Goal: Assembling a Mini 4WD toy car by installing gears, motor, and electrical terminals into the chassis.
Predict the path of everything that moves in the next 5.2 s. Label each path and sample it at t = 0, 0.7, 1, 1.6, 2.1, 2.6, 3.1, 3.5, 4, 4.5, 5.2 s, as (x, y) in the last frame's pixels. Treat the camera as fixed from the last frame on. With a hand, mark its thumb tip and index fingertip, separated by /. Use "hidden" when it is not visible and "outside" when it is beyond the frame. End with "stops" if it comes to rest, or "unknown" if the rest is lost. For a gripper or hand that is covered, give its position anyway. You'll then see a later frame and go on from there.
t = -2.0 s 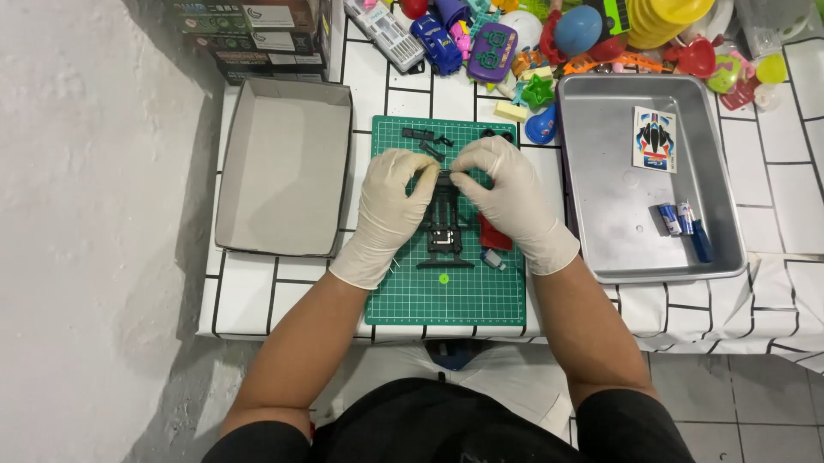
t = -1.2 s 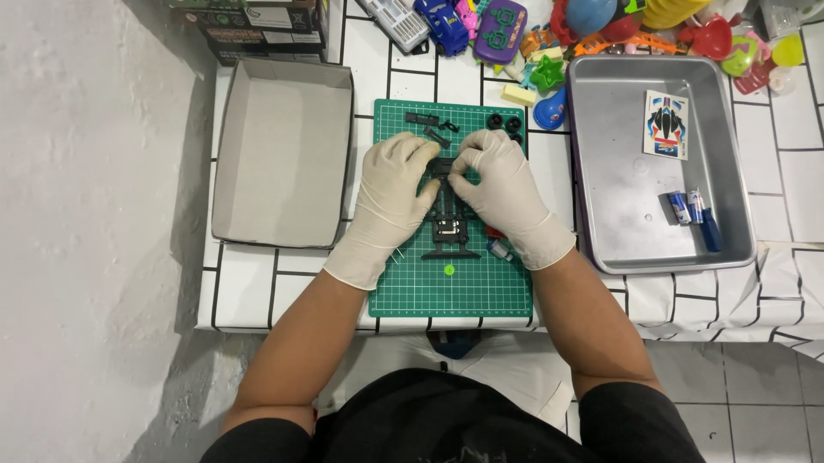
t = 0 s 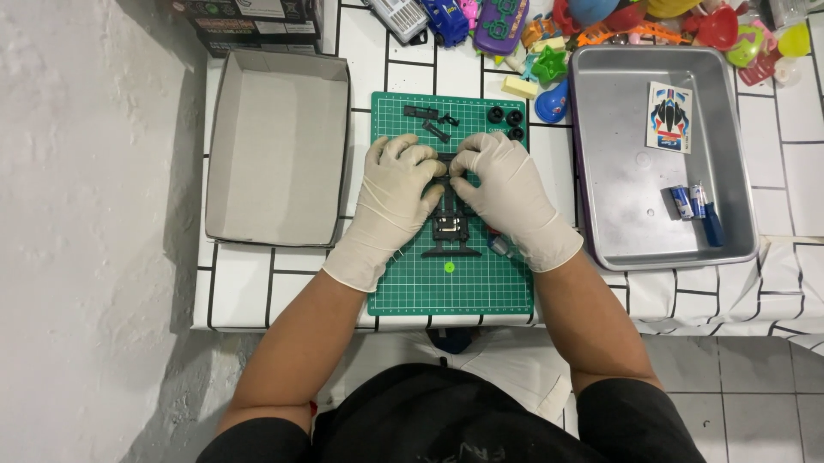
left hand: (442, 187)/(441, 176) (435, 152)/(434, 138) (431, 143)/(428, 132) (444, 152)/(453, 130) (450, 152)/(446, 146) (449, 171)/(444, 126) (449, 201)/(445, 139) (447, 202)/(446, 139) (445, 204)/(445, 134) (446, 201)/(447, 133) (446, 202)/(454, 135)
right hand: (459, 180)/(462, 178) (458, 126)/(446, 111) (448, 124)/(444, 117) (452, 159)/(452, 156) (448, 158)/(453, 148) (473, 158)/(472, 153) (464, 171)/(460, 168) (460, 172)/(458, 170) stops

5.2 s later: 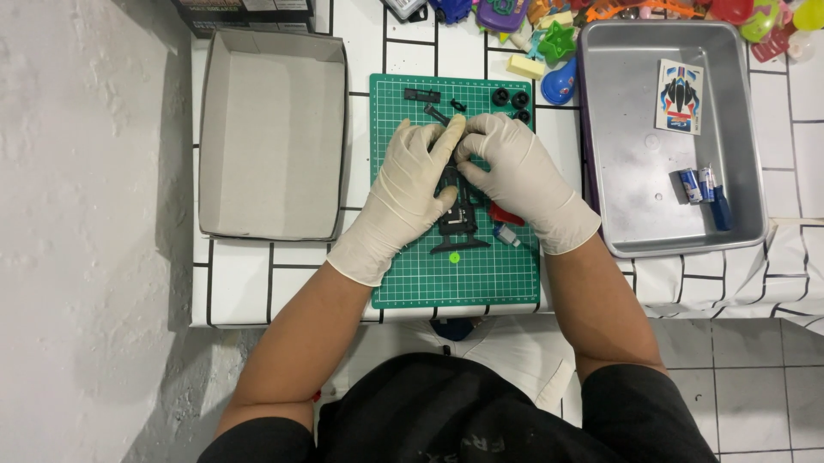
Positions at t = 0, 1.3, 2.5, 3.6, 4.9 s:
left hand: (451, 189)/(460, 119) (447, 159)/(453, 117) (449, 138)/(449, 122) (443, 157)/(439, 131) (442, 156)/(440, 131)
right hand: (465, 164)/(466, 161) (476, 126)/(480, 115) (468, 126)/(462, 115) (462, 176)/(448, 137) (460, 171)/(443, 141)

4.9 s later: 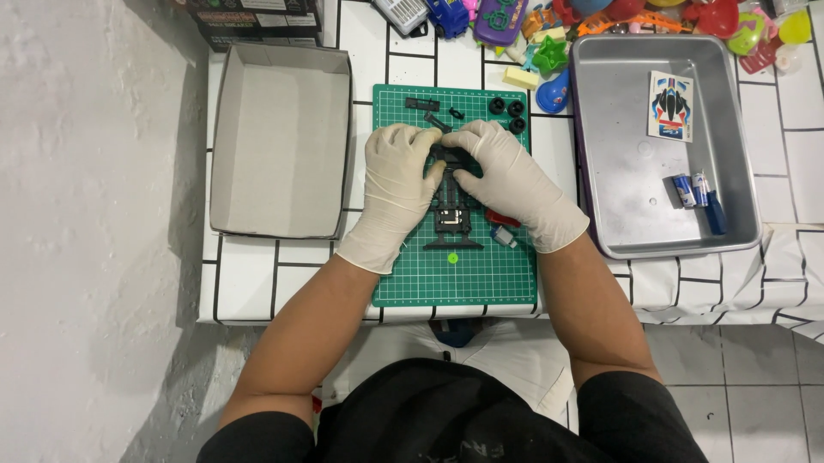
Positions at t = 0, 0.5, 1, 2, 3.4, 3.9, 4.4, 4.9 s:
left hand: (441, 161)/(439, 137) (442, 162)/(439, 138) (441, 165)/(439, 139) (442, 161)/(441, 137) (452, 142)/(452, 146) (444, 140)/(443, 144) (471, 151)/(469, 154) (472, 163)/(467, 154)
right hand: (458, 174)/(442, 145) (458, 170)/(442, 145) (460, 172)/(445, 148) (459, 172)/(445, 148) (449, 170)/(428, 118) (443, 162)/(435, 101) (424, 139)/(420, 101) (428, 141)/(421, 104)

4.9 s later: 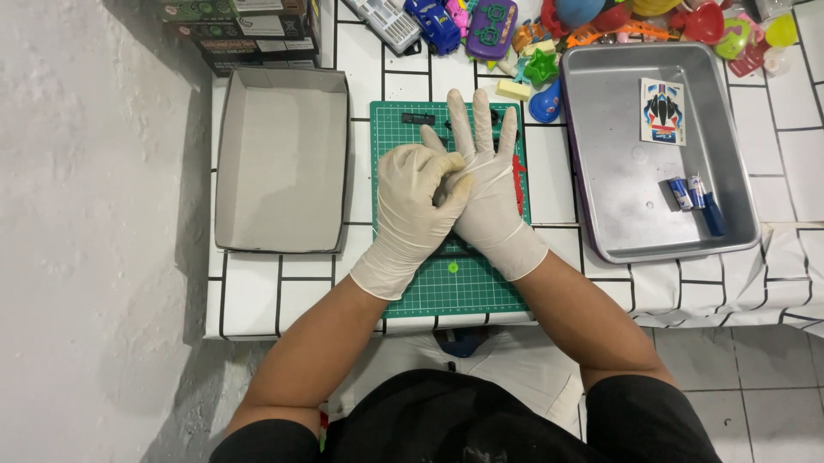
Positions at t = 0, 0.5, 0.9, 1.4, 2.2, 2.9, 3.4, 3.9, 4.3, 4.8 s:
left hand: (465, 174)/(460, 165) (490, 194)/(488, 189) (488, 190)/(486, 181) (500, 195)/(500, 182) (506, 197)/(518, 190) (494, 218)/(494, 199) (512, 209)/(506, 198) (512, 197)/(502, 195) (498, 190)/(497, 203) (499, 197)/(496, 203)
right hand: (423, 154)/(415, 119) (440, 157)/(413, 113) (440, 157)/(422, 113) (455, 151)/(434, 102) (416, 169)/(428, 104) (446, 142)/(463, 96) (482, 122)/(475, 92) (467, 127)/(480, 91) (466, 133)/(474, 97) (459, 138)/(470, 100)

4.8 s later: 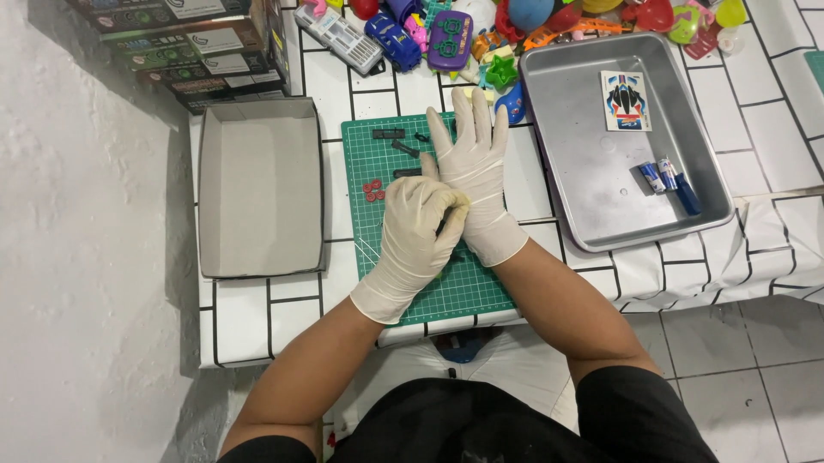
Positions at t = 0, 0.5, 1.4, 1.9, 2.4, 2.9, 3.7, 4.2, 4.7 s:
left hand: (462, 201)/(460, 207) (466, 209)/(470, 216) (462, 218)/(458, 222) (488, 306)/(485, 322) (485, 283)/(524, 249) (336, 426)/(436, 241) (368, 434)/(404, 228) (374, 355)/(456, 224) (405, 379)/(456, 230)
right hand: (427, 148)/(430, 112) (422, 149)/(427, 110) (583, 107)/(498, 56) (578, 212)/(474, 212) (597, 361)/(530, 338) (431, 347)/(442, 340) (429, 368)/(426, 375) (429, 357)/(426, 354) (429, 380)/(429, 372)

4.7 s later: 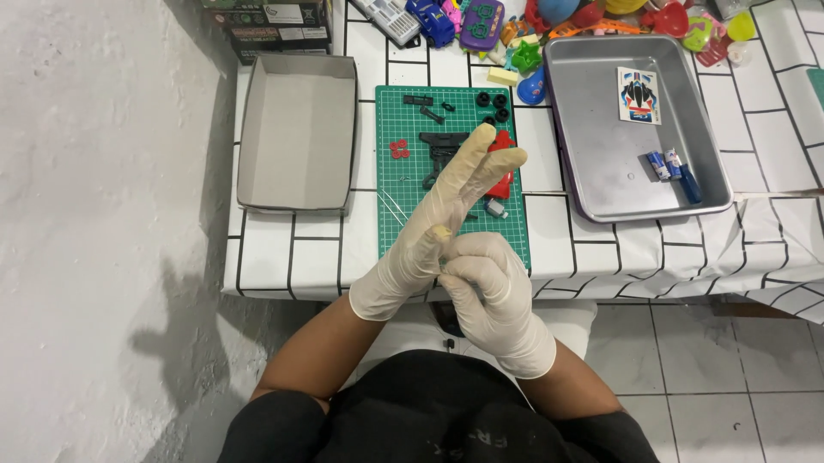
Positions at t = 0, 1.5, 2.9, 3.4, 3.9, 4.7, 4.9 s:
black toy wheel: (501, 116) (501, 116) (501, 116) (501, 116) (502, 113) (469, 110) (461, 124)
thin metal axle: (395, 203) (395, 203) (404, 215) hidden hidden (449, 117) (445, 122)
left hand: (439, 231)/(489, 130) (412, 290)/(402, 197) (393, 184)/(401, 175) (397, 197)/(396, 198) (441, 106)/(444, 88) (435, 116)/(444, 106) (437, 116)/(442, 111)
right hand: (449, 273)/(449, 269) (522, 216)/(529, 219) (535, 213)/(533, 209) (534, 213)/(533, 209) (505, 128)/(502, 110) (467, 114)/(455, 93) (457, 131)/(459, 99)

